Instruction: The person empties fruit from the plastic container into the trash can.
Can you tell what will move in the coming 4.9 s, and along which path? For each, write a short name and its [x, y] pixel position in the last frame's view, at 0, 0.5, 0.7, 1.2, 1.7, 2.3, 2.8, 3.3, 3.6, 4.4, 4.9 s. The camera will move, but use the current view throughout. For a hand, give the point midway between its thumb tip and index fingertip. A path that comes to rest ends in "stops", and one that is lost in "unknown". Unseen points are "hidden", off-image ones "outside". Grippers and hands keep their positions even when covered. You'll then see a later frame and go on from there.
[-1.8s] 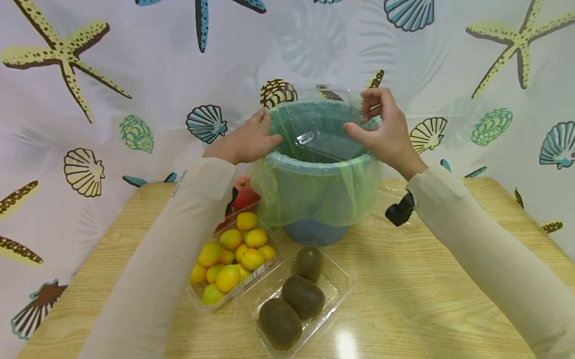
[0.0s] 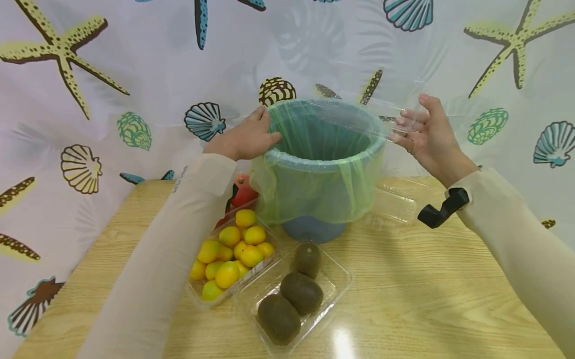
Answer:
clear plastic container: [370, 105] [405, 115] [418, 119] [444, 134] [450, 177] [431, 217] [409, 240] [399, 242] [396, 240] [393, 244] [391, 242]
right hand: [384, 109] [408, 120] [424, 127] [453, 143] [464, 176] [435, 211] [418, 221] [406, 228] [400, 230] [398, 234] [402, 231]

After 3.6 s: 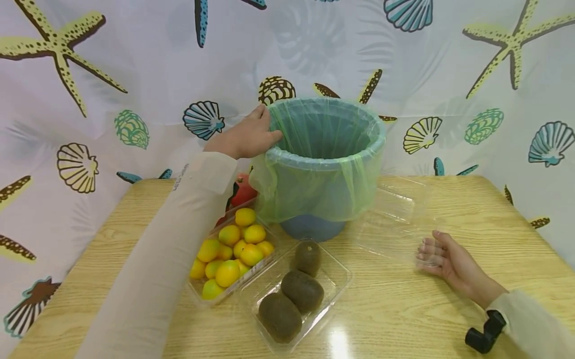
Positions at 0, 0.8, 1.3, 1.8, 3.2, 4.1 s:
right hand: [398, 230] [397, 233] [400, 231] [414, 220] [381, 144] [349, 112]

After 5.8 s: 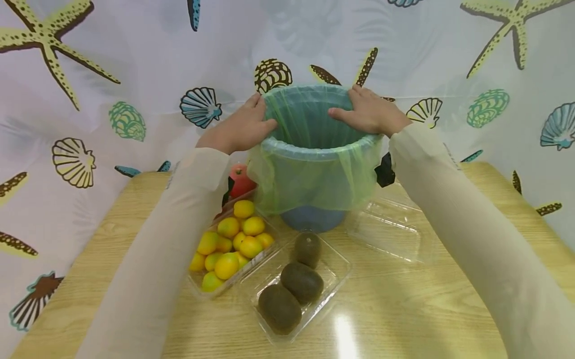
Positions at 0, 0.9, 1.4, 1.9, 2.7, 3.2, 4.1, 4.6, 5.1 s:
clear plastic container: hidden [219, 174] [219, 174] [219, 174] [219, 174] [219, 174] [213, 173] [200, 175] [197, 177]
red apple: hidden [209, 177] [209, 177] [209, 177] [209, 177] [209, 177] [203, 177] [190, 180] [187, 182]
red apple: [242, 181] [242, 181] [242, 181] [242, 181] [242, 181] [242, 181] [235, 165] [221, 166] [218, 167]
left hand: [257, 115] [244, 101] [218, 111] [189, 134] [179, 173] [184, 177] [185, 181] [175, 180] [172, 181]

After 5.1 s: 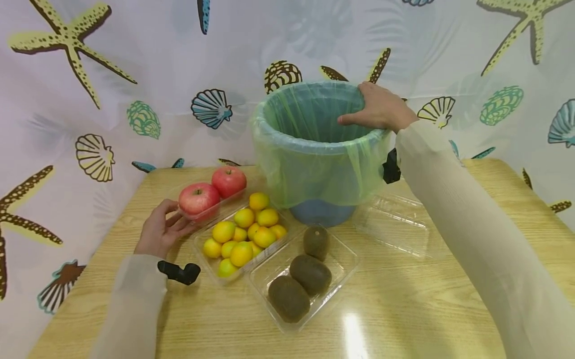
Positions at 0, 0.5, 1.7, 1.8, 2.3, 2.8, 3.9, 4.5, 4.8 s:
clear plastic container: [211, 196] [213, 196] [188, 178] [185, 176] [167, 151] hidden [188, 102] [221, 93] [239, 95]
red apple: [199, 201] [200, 199] [173, 184] [170, 182] [146, 158] hidden [164, 101] [195, 91] [215, 92]
red apple: [229, 182] [230, 182] [208, 161] [204, 159] [187, 134] hidden [212, 82] [244, 74] [263, 80]
left hand: [178, 199] [182, 196] [157, 188] [153, 186] [133, 165] unknown

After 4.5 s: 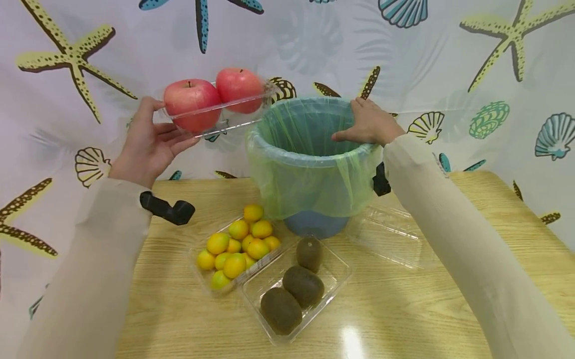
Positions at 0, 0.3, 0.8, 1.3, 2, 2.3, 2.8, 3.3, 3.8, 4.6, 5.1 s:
clear plastic container: [217, 108] [235, 109] [257, 110] [277, 112] [283, 114] [283, 114] [286, 115] [296, 125] [290, 120] [276, 111] [269, 111]
red apple: [192, 106] [212, 106] [234, 105] [256, 104] [268, 106] [272, 107] [281, 114] [297, 130] hidden hidden hidden
red apple: [240, 90] [258, 95] [280, 98] [297, 107] [303, 117] [302, 121] [303, 130] [316, 144] hidden hidden hidden
left hand: [174, 116] [190, 115] [207, 109] [227, 106] [241, 103] [249, 105] [256, 107] [267, 119] [259, 106] [239, 100] [222, 100]

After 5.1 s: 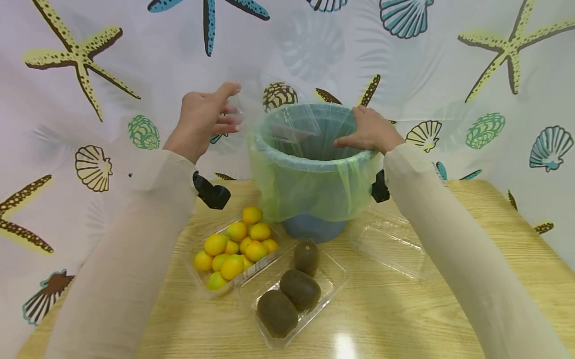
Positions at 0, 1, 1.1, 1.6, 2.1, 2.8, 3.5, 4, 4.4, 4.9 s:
clear plastic container: [272, 115] [221, 112] [217, 111] [197, 129] [189, 154] [195, 192] [210, 214] stops
left hand: [226, 102] [181, 116] [177, 118] [159, 135] [150, 156] [163, 186] [177, 203] [175, 214] [175, 221] [174, 235]

